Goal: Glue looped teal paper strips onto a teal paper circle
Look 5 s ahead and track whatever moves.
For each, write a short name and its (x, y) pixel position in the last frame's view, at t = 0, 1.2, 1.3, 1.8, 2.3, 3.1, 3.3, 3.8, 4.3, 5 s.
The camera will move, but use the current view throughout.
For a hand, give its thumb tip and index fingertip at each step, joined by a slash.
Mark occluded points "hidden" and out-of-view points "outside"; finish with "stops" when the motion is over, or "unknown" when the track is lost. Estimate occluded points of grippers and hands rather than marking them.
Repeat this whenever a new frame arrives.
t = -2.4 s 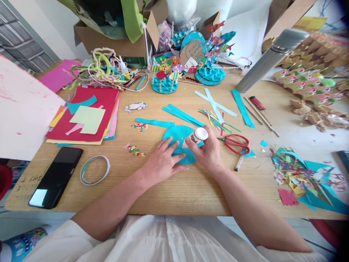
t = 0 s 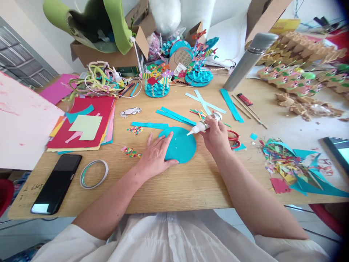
white glue bottle: (205, 124) (203, 125) (202, 125) (206, 124) (198, 127) (195, 128) stops
left hand: (177, 161)/(173, 134) (177, 157)/(174, 142) (182, 166)/(179, 145) (184, 170)/(185, 150) stops
right hand: (206, 114)/(208, 122) (197, 121)/(204, 124) (195, 123)/(203, 125) (198, 123)/(205, 124) (189, 127)/(197, 127) (185, 128)/(194, 128) stops

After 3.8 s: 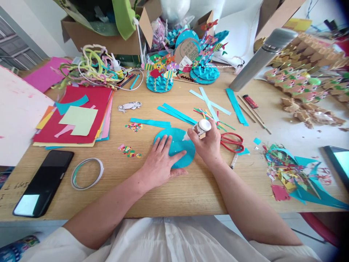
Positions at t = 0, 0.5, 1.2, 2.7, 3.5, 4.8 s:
white glue bottle: (199, 130) (199, 129) (199, 129) (198, 129) (213, 126) (208, 127)
right hand: (189, 130)/(198, 131) (190, 129)/(199, 130) (189, 129)/(198, 131) (188, 130)/(198, 131) (202, 125)/(212, 127) (198, 127)/(208, 128)

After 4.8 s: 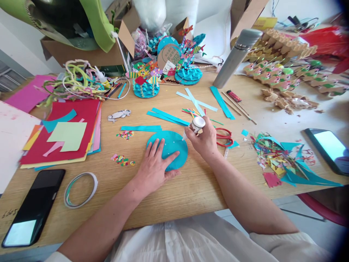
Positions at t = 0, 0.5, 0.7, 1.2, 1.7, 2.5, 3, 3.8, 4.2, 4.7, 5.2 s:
white glue bottle: (195, 127) (195, 127) (196, 126) (196, 126) (194, 130) (188, 137) (187, 137) (192, 134) (198, 131) (194, 133) (194, 132)
right hand: (185, 127)/(195, 127) (186, 127)/(195, 127) (186, 127)/(195, 127) (186, 127)/(195, 127) (184, 132)/(193, 132) (179, 140)/(188, 138) (179, 141)/(188, 139) (182, 137)/(191, 136) (189, 135)/(197, 132) (187, 138)/(194, 134) (187, 137)/(195, 134)

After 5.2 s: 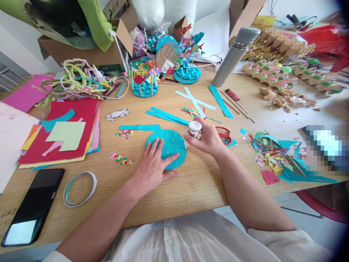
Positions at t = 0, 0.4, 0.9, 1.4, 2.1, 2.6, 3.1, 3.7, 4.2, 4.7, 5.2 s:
white glue bottle: (193, 131) (195, 129) (196, 128) (202, 124) (204, 122) (209, 120) (196, 129) (196, 131) (193, 136) (190, 138) (189, 139)
right hand: (185, 135)/(193, 132) (187, 132)/(196, 131) (187, 131)/(196, 130) (191, 126)/(199, 125) (204, 112)/(206, 117) (211, 110)/(211, 114) (192, 122)/(195, 126) (187, 130)/(193, 132) (183, 137)/(192, 138) (181, 141)/(190, 140) (180, 143)/(189, 140)

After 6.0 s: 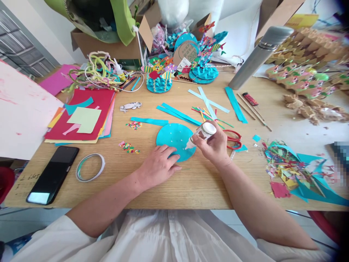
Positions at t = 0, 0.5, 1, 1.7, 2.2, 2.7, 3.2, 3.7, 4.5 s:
white glue bottle: (203, 133) (200, 134) (198, 140) (195, 143) (195, 143) (202, 132) (184, 128) (183, 134) (182, 135)
left hand: (180, 167)/(179, 158) (180, 166)/(179, 158) (180, 166)/(179, 158) (179, 166)/(179, 158) (179, 166)/(179, 158) (174, 154)/(173, 156) (167, 152)/(168, 153) stops
right hand: (192, 135)/(201, 135) (190, 136)/(199, 136) (189, 145)/(197, 142) (186, 148)/(194, 144) (186, 148)/(194, 144) (193, 132)/(201, 132) (175, 131)/(184, 131) (175, 137)/(185, 137) (175, 139)/(183, 138)

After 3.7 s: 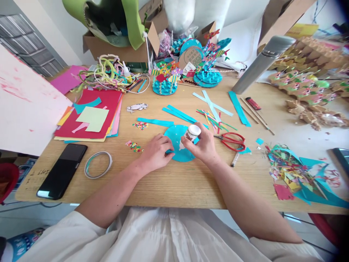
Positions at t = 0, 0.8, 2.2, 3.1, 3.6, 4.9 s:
white glue bottle: (191, 135) (189, 136) (196, 145) (193, 146) (220, 131) (206, 137)
right hand: (183, 137)/(192, 137) (182, 139)/(190, 138) (186, 148)/(194, 146) (183, 151)/(191, 147) (219, 125)/(218, 131) (200, 135)/(205, 136)

